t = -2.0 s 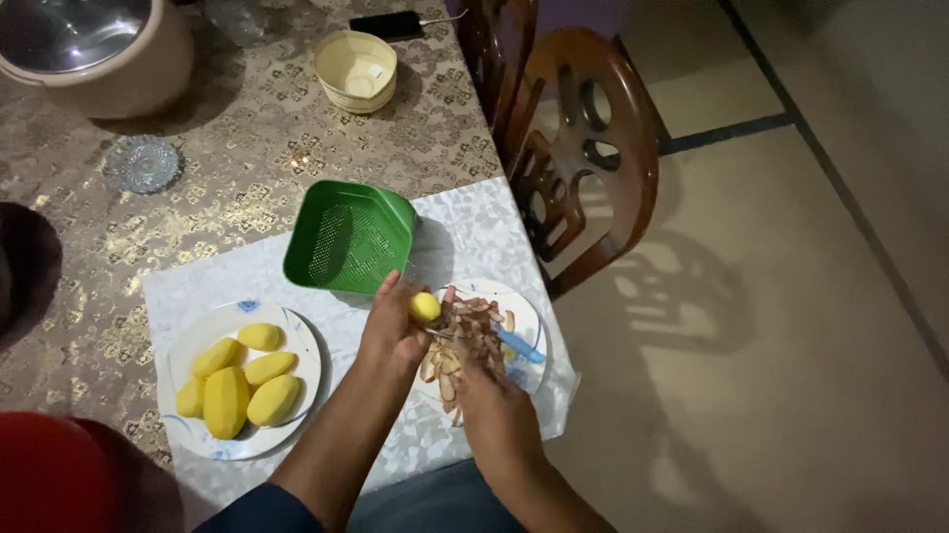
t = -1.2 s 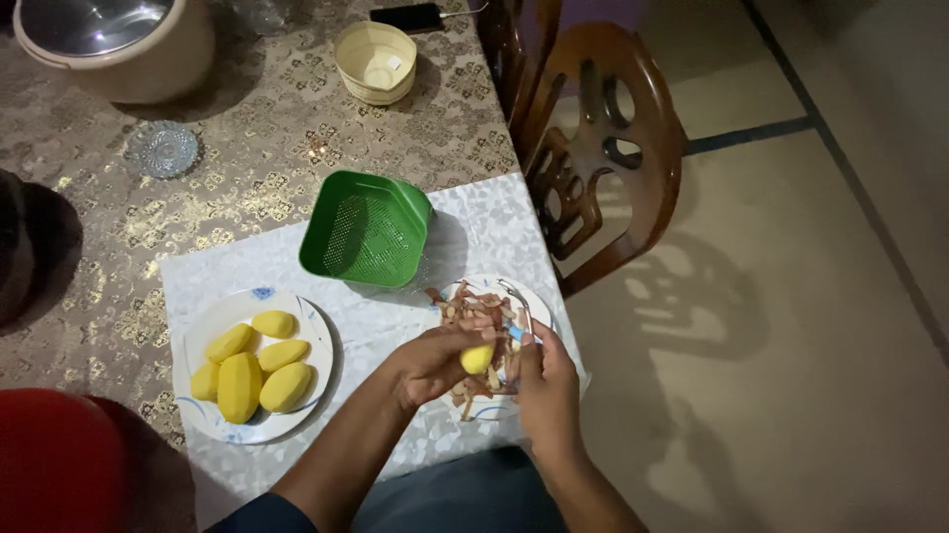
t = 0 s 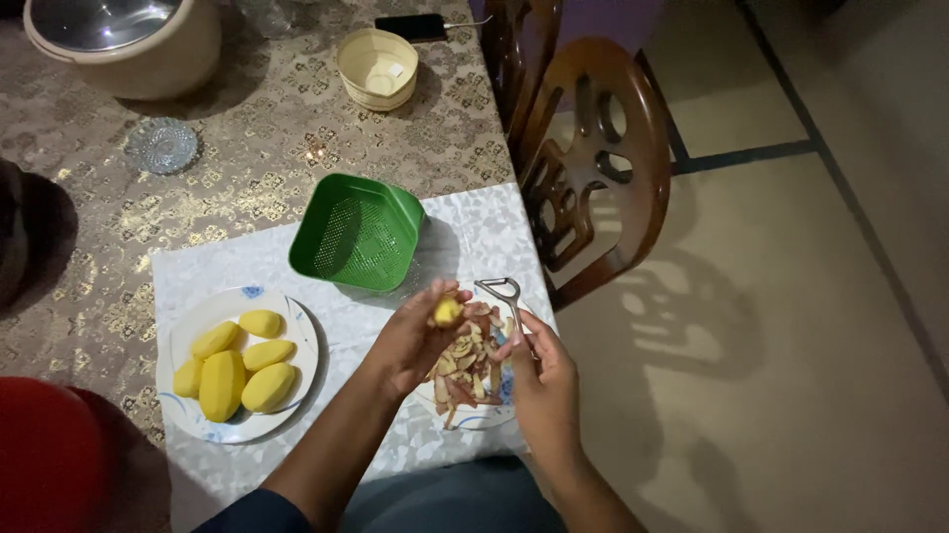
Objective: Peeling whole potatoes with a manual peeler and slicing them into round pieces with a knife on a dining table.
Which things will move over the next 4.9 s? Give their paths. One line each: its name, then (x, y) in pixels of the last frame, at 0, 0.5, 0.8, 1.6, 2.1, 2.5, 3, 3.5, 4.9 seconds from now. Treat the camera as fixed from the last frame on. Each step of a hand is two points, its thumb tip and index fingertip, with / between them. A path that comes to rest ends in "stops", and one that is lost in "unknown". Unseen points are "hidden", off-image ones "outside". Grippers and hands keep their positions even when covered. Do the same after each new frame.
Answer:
small yellow potato: (446, 311) (453, 306) (444, 294) (434, 284) (442, 294) (441, 308) (446, 309) (432, 309) (433, 302)
metal Y-shaped peeler: (512, 303) (476, 312) (463, 326) (493, 318) (493, 319) (478, 318) (474, 309) (447, 326) (456, 312)
left hand: (435, 283)/(454, 288) (453, 281)/(467, 281) (440, 271)/(447, 281) (422, 263)/(438, 266) (432, 268)/(457, 280) (439, 275)/(461, 288) (435, 271)/(450, 282) (407, 272)/(427, 296) (427, 273)/(430, 282)
right hand: (514, 337)/(513, 312) (499, 355)/(491, 313) (481, 367)/(472, 320) (498, 349)/(494, 312) (499, 352)/(492, 312) (490, 352)/(487, 313) (492, 353)/(485, 309) (473, 364)/(460, 326) (481, 357)/(473, 316)

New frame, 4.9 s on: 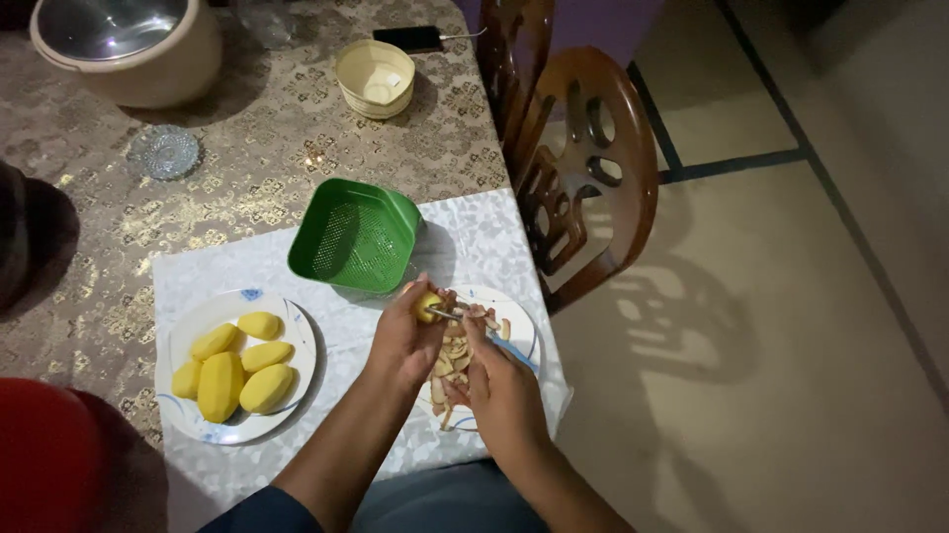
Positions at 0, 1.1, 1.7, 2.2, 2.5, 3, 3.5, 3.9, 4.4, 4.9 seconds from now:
small yellow potato: (429, 306) (433, 308) (423, 311) (407, 329) (396, 374) (415, 436) (417, 437) (420, 397) (409, 379) (303, 380)
metal Y-shaped peeler: (451, 315) (458, 315) (462, 332) (469, 343) (476, 349) (455, 346) stops
left hand: (422, 278)/(425, 286) (424, 284)/(433, 286) (414, 284)/(437, 291) (398, 301)/(412, 309) (401, 353)/(404, 356) (437, 438)/(427, 436) (436, 434)/(422, 437) (435, 392)/(424, 387) (420, 383)/(415, 372) (303, 391)/(284, 361)
right hand: (474, 359)/(467, 319) (480, 355)/(474, 314) (484, 364)/(478, 325) (490, 377)/(486, 370) (484, 368)/(492, 357) (507, 353)/(505, 336) (537, 406)/(543, 391) (515, 386)/(518, 368) (475, 362)/(477, 340) (398, 378)/(399, 355)

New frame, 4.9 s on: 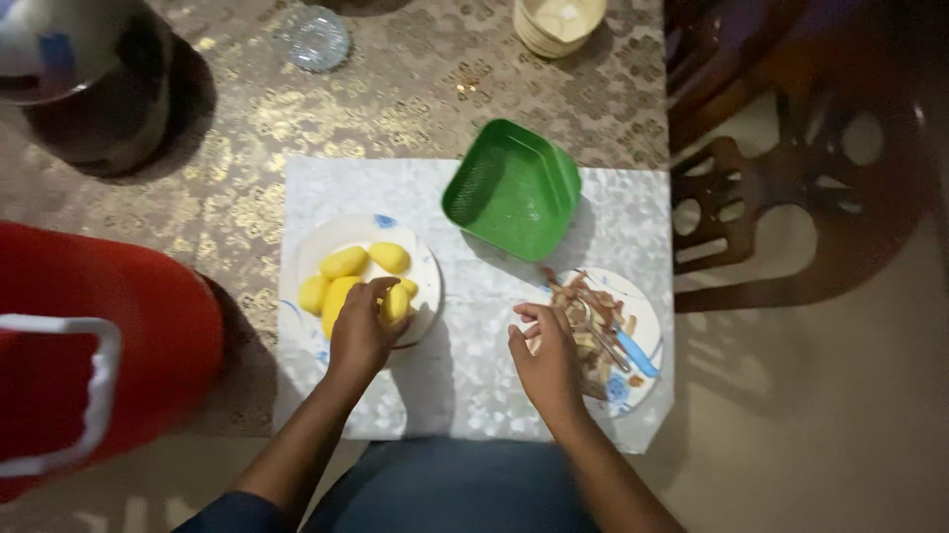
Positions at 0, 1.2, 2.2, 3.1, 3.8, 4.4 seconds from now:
small yellow potato: (396, 301) (327, 251) stops
metal Y-shaped peeler: (599, 336) (599, 336) (599, 336) (599, 336) (599, 336) (532, 309)
blue-handled knife: (621, 338) (583, 312) (623, 313) (606, 299) (612, 322) (572, 335)
white plate with blue flowers: (596, 342) (596, 342) (560, 328) (564, 325) (560, 326) (522, 336)
pile of potato peels: (589, 329) (589, 329) (589, 329) (589, 329) (589, 329) (498, 326)
left hand: (407, 317)/(393, 282) (442, 346)/(440, 332) (503, 368)/(505, 360) (515, 369)/(513, 340) (516, 373)/(520, 353) (465, 389)/(475, 366)
right hand: (512, 333)/(519, 310) (577, 336)/(591, 311) (619, 337)/(631, 330) (615, 318)/(617, 296) (599, 325)/(607, 317) (560, 354)/(572, 341)

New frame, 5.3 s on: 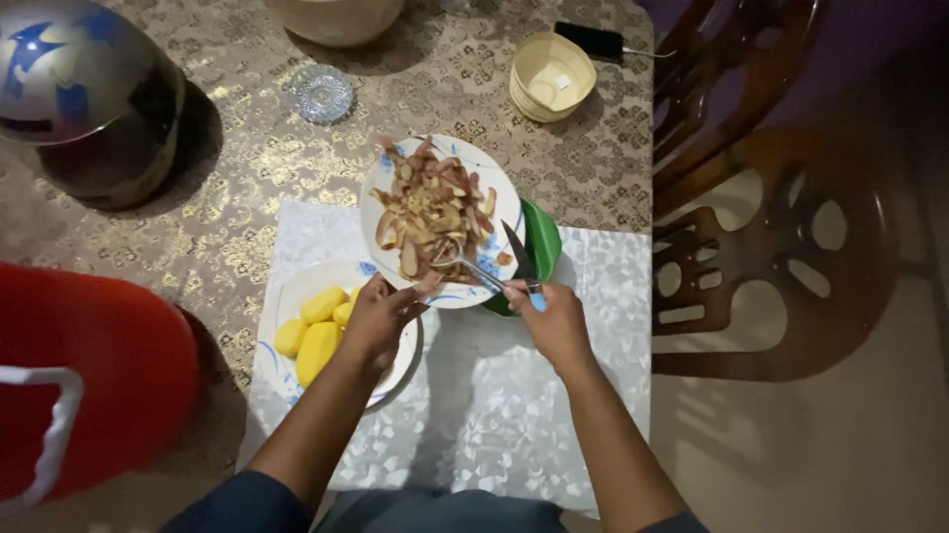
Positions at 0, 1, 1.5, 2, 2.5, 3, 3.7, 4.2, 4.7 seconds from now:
metal Y-shaped peeler: (473, 268) (478, 257) (521, 249) (526, 272) (455, 168) (480, 208) (484, 196) (514, 251) (499, 232)
blue-handled knife: (526, 271) (527, 253) (579, 258) (579, 273) (523, 170) (531, 202) (545, 197) (566, 253) (554, 230)
white plate with blue flowers: (442, 222) (441, 212) (427, 212) (426, 214) (446, 244) (435, 241) (441, 240) (427, 230) (432, 228)
pile of potato peels: (432, 206) (432, 200) (429, 198) (427, 200) (447, 225) (447, 228) (466, 238) (488, 258) (499, 262)
left hand: (420, 288)/(418, 262) (420, 281)/(414, 254) (411, 285)/(404, 259) (412, 288)/(400, 255) (420, 307)/(413, 274) (407, 304)/(401, 271) (407, 304)/(403, 267) (395, 299)/(388, 260) (398, 295)/(395, 254)
right hand: (509, 291)/(510, 287) (515, 273)/(517, 267) (559, 270)/(557, 262) (562, 288)/(563, 283) (496, 194)/(492, 186) (511, 225)/(510, 220) (521, 221)/(518, 214) (548, 266)/(549, 262) (534, 252)/(531, 246)

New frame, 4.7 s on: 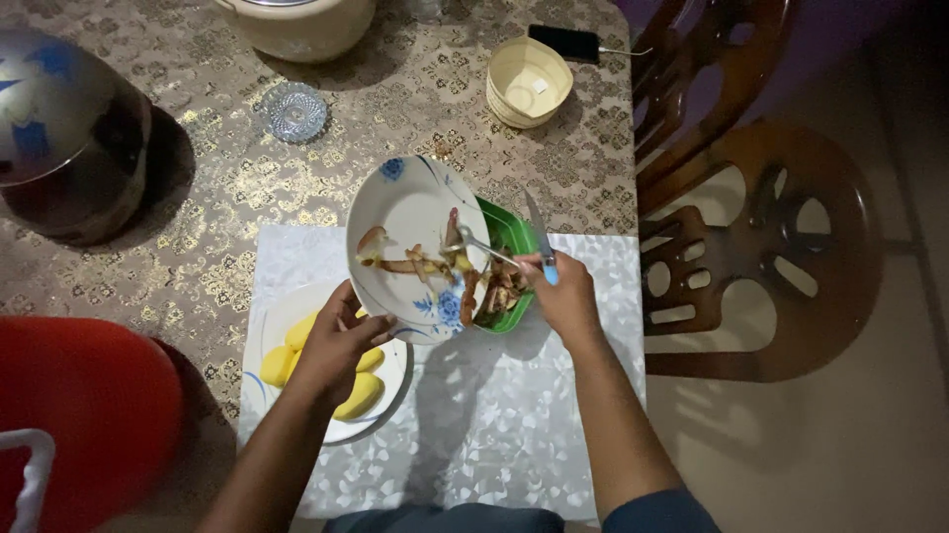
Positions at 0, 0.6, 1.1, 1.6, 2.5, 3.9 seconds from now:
metal Y-shaped peeler: (488, 249) (429, 237) (494, 255) (515, 272) (493, 391) (491, 424)
blue-handled knife: (543, 244) (506, 235) (554, 254) (571, 273) (548, 355) (481, 302)
white plate with blue flowers: (420, 249) (431, 254) (425, 250) (412, 244) (404, 234) (401, 243)
right hand: (524, 267)/(521, 261) (477, 261)/(471, 255) (531, 272)/(527, 263) (550, 287)/(550, 283) (530, 375)/(532, 370) (477, 325)/(491, 290)

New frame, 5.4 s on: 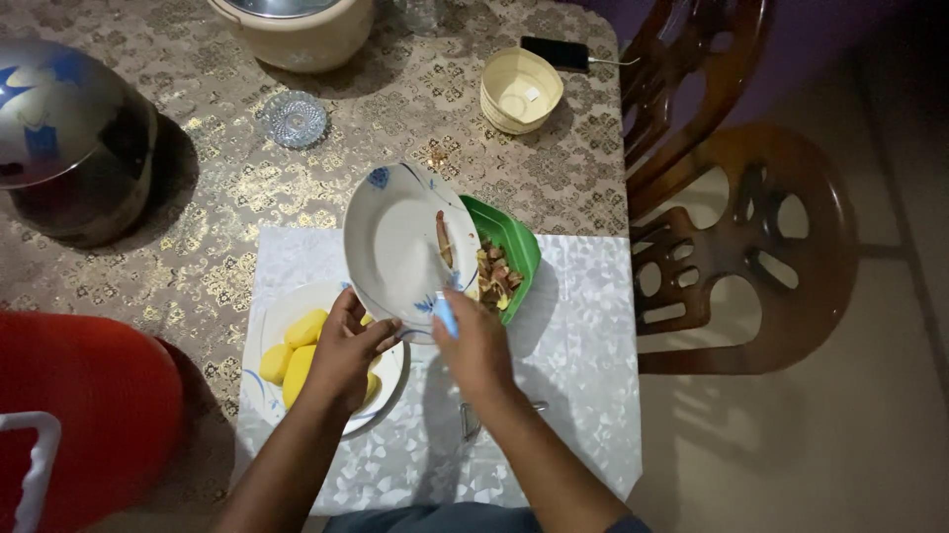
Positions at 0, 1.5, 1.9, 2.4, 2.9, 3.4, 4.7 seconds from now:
blue-handled knife: (440, 296) (494, 276) (492, 303) (512, 301) (528, 301) (540, 302) (556, 314)
white plate with blue flowers: (412, 252) (405, 253) (400, 249) (396, 249) (390, 251) (385, 249) (394, 266)
left hand: (392, 323)/(381, 285) (380, 325)/(371, 285) (376, 321)/(364, 284) (372, 322)/(362, 289) (354, 320)/(352, 299) (355, 319)/(350, 297) (351, 329)/(354, 308)
right hand: (436, 321)/(446, 293) (487, 295)/(501, 270) (487, 323)/(499, 296) (509, 323)/(522, 296) (547, 318)/(541, 309) (546, 317)/(547, 294) (567, 334)/(569, 324)

